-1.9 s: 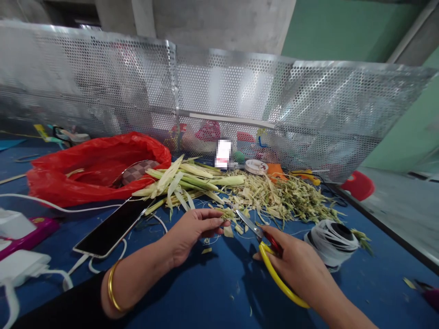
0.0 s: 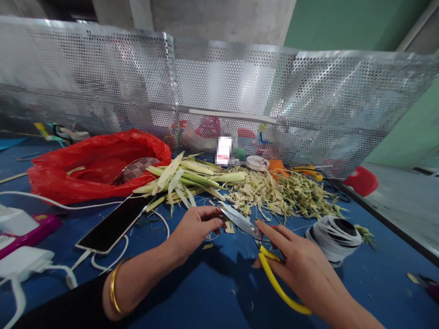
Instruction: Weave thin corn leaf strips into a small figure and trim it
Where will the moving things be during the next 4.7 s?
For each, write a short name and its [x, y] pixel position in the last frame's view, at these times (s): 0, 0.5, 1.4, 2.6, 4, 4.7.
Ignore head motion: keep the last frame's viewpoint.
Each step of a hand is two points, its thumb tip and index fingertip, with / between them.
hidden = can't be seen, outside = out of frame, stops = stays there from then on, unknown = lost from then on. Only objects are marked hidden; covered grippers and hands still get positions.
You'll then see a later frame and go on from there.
scissors with yellow and red handles: [261, 245] [264, 245] [255, 247] [259, 251] [259, 251] [266, 232]
small woven corn leaf figure: [222, 212] [224, 213] [232, 194] [243, 194] [232, 194] [218, 181]
left hand: [225, 223]/[233, 217] [225, 224]/[230, 216] [229, 199]/[225, 194] [249, 201]/[249, 210] [234, 185]/[232, 187] [220, 178]/[216, 179]
right hand: [267, 252]/[254, 224] [266, 252]/[256, 225] [269, 255]/[256, 241] [240, 191]/[242, 200] [238, 215]/[239, 214] [271, 250]/[257, 221]

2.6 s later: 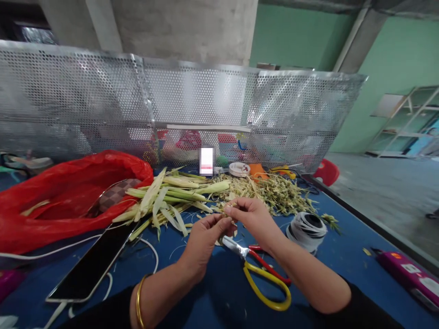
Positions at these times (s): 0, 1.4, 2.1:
scissors with yellow and red handles: [250, 260] [250, 260] [252, 241]
small woven corn leaf figure: [227, 209] [218, 209] [204, 198]
left hand: [233, 216]/[235, 223] [218, 202]/[217, 203] [205, 196]/[202, 196]
right hand: [224, 208]/[227, 215] [226, 229]/[227, 227] [259, 256]/[244, 230]

